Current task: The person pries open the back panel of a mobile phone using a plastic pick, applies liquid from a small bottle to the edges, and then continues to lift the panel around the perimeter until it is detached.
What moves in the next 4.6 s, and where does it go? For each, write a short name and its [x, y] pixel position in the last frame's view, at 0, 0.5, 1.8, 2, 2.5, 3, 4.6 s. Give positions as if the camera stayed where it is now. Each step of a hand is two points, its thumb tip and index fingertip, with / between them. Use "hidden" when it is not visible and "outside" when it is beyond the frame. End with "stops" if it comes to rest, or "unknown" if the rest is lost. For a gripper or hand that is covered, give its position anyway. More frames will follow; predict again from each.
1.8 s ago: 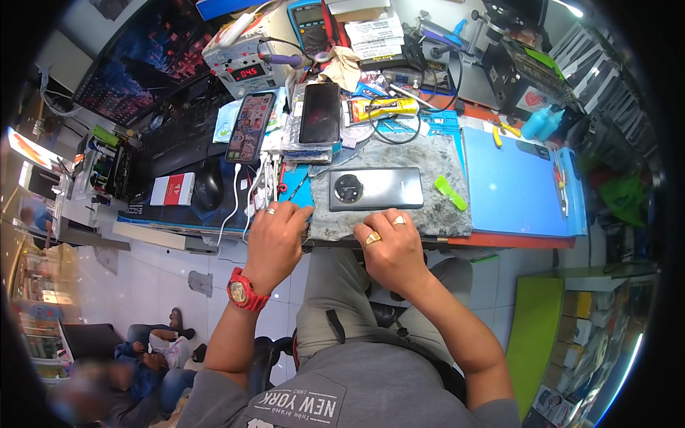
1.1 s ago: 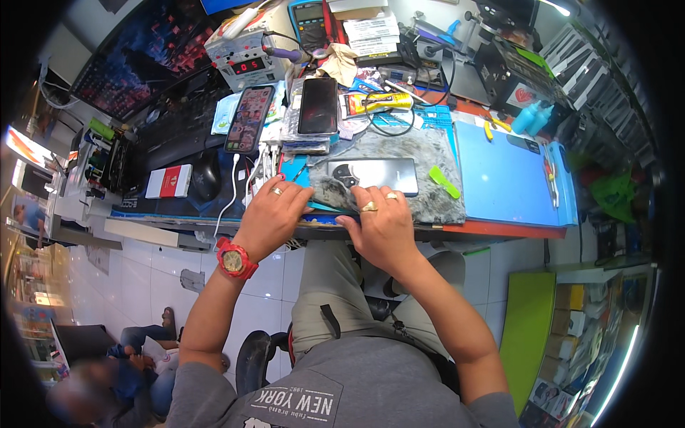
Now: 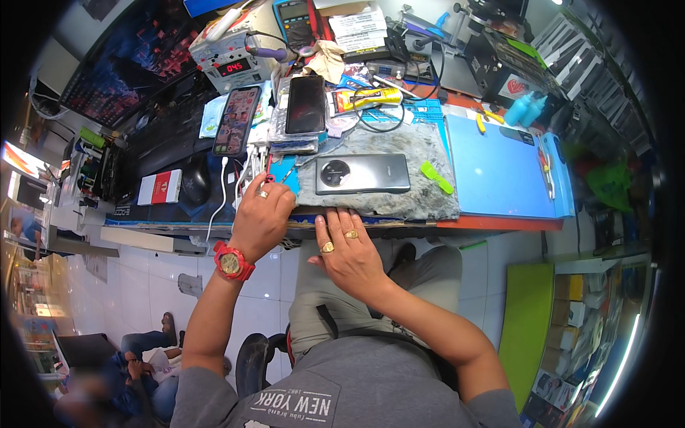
dark grey phone with round camera: [363, 173] [363, 173] [363, 173] [363, 173] [363, 173] [368, 172] [374, 300]
green plastic pry pick: [437, 178] [437, 178] [437, 178] [437, 178] [434, 175] [432, 174] [417, 280]
left hand: [290, 204]/[290, 198] [289, 205]/[289, 199] [360, 239]/[365, 208] [377, 248]/[380, 216] [375, 241]/[371, 216] [368, 194]/[363, 172] [363, 280]/[373, 283]
right hand: [313, 257]/[322, 220] [323, 256]/[332, 215] [392, 263]/[405, 238] [402, 252]/[416, 220] [430, 205]/[435, 189] [432, 185]/[436, 186] [414, 274]/[418, 271]

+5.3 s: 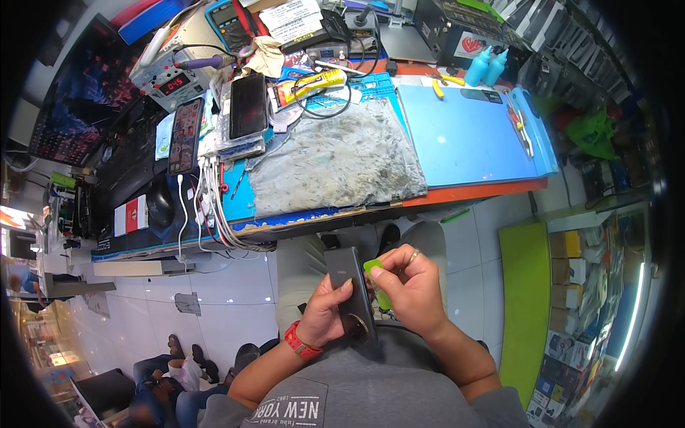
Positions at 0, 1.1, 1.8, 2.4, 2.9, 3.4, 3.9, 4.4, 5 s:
dark grey phone with round camera: [352, 296] [354, 301] [330, 312] [321, 321] [310, 300] [324, 305] stops
green plastic pry pick: [378, 280] [370, 271] [353, 304] [355, 296] [357, 290] [346, 300] [339, 298] [344, 295] [354, 295]
left hand: [347, 281]/[357, 269] [341, 278]/[361, 271] [311, 268]/[336, 292] [301, 278]/[326, 301] [287, 264]/[311, 285] [291, 276]/[317, 288] [308, 293]/[319, 284] unknown
right hand: [373, 272]/[381, 271] [369, 270]/[372, 260] [360, 319]/[329, 301] [337, 295]/[304, 273] [356, 298]/[353, 277] [342, 302]/[345, 303] [336, 301]/[340, 298] [340, 298]/[344, 296] [347, 296]/[352, 295]

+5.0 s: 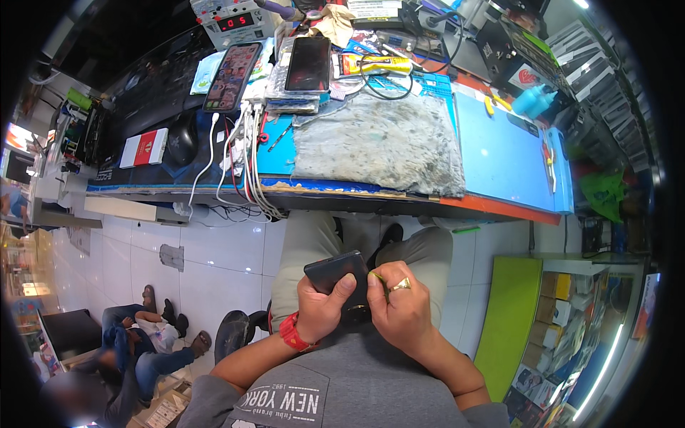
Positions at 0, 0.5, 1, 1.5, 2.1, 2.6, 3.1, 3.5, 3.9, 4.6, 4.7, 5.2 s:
dark grey phone with round camera: [342, 281] [349, 288] [354, 301] [360, 307] [365, 309] [367, 311] [366, 314] [373, 307] [381, 304] [384, 304] [383, 304] [371, 306]
green plastic pry pick: [378, 278] [378, 277] [386, 278] [399, 286] [400, 292] [400, 295] [400, 296] [416, 294] [409, 297] [410, 295] [407, 295] [435, 224]
left hand: [350, 278]/[352, 265] [361, 285]/[361, 273] [371, 296]/[369, 284] [377, 303]/[375, 294] [382, 305]/[381, 294] [384, 309]/[384, 296] [385, 312]/[383, 299] [392, 308]/[388, 294] [398, 310]/[396, 293] [399, 314]/[394, 299] [400, 311]/[394, 298] [393, 299]/[385, 290]
right hand: [370, 278]/[377, 278] [376, 280]/[381, 280] [385, 280]/[388, 280] [392, 284]/[399, 279] [400, 288]/[404, 281] [404, 291]/[405, 283] [398, 291]/[404, 284] [418, 294]/[421, 286] [423, 302]/[421, 293] [421, 299]/[419, 292] [419, 300]/[417, 291] [429, 227]/[435, 206]

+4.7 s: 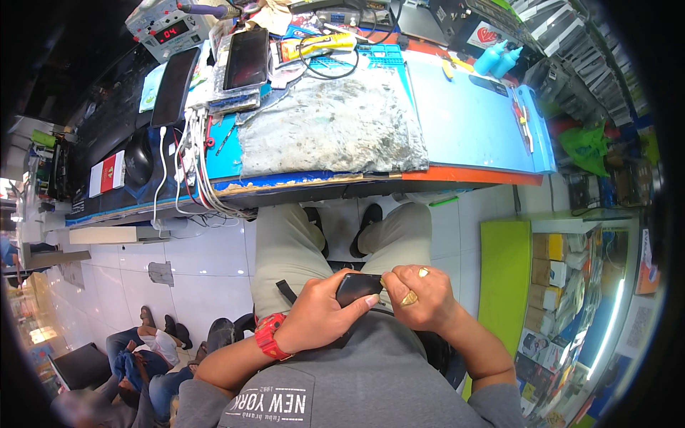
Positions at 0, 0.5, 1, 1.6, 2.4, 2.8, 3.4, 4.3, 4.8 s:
dark grey phone with round camera: [356, 294] [345, 298] [331, 291] [316, 287] [314, 287] [315, 287] [313, 288] [303, 288] [317, 295]
green plastic pry pick: [383, 280] [397, 203] [348, 123] stops
left hand: [376, 300]/[368, 287] [365, 288]/[358, 278] [349, 284]/[345, 269] [334, 278]/[334, 261] [332, 278]/[333, 262] [332, 278]/[333, 263] [330, 278]/[331, 263] [320, 271]/[319, 258] [336, 273]/[333, 267]
right hand: [396, 285]/[391, 276] [391, 207]/[391, 184] [271, 144]/[269, 129] [201, 151]/[201, 142] [203, 148]/[198, 142] [203, 160]/[193, 145] [199, 161]/[193, 147] [187, 147]/[193, 141] [427, 215]/[420, 229]

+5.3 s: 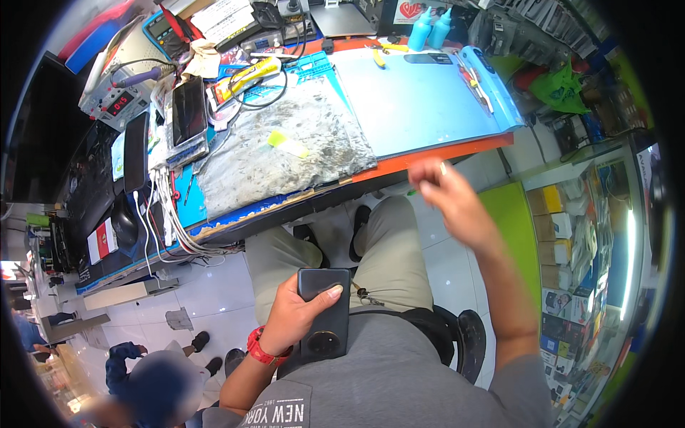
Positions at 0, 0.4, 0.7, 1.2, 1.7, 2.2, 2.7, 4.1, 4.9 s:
dark grey phone with round camera: [324, 312] [321, 317] [324, 315] [326, 312] [335, 311] stops
small thin metal blade: [399, 169] [399, 115] [398, 111] [387, 152] [372, 206] [352, 267] [352, 267] [354, 276] [354, 279]
left hand: [338, 289]/[333, 283] [336, 292]/[331, 287] [342, 292]/[335, 287] [343, 290]/[339, 282] [351, 291]/[350, 286] [360, 293]/[356, 287] [358, 293]/[356, 285] [329, 291]/[336, 283] [327, 291]/[334, 282]
right hand: [424, 188]/[410, 175] [417, 112]/[413, 107] [406, 113]/[406, 109] [388, 118]/[386, 112] [376, 262]/[363, 246] [375, 281]/[358, 265] [372, 280]/[358, 264] [364, 280]/[362, 269] [362, 284]/[366, 275]

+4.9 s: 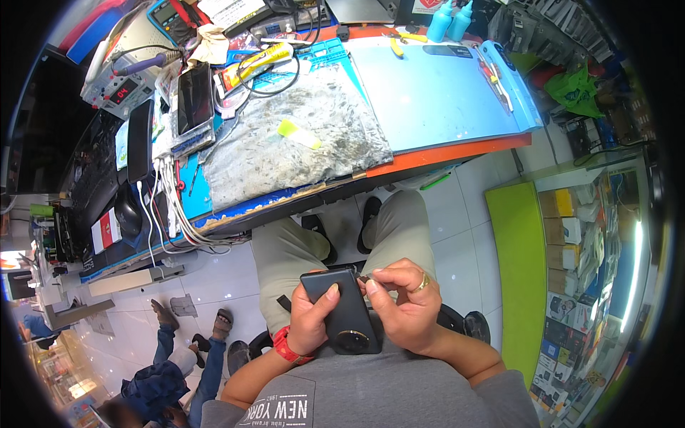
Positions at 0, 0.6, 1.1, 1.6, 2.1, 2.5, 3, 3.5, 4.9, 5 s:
left hand: [334, 289]/[342, 280] [326, 289]/[330, 275] [327, 288]/[331, 274] [333, 293]/[332, 279] [335, 294]/[336, 284] [333, 297]/[335, 287] [335, 297]/[337, 288] [343, 302]/[343, 293] stops

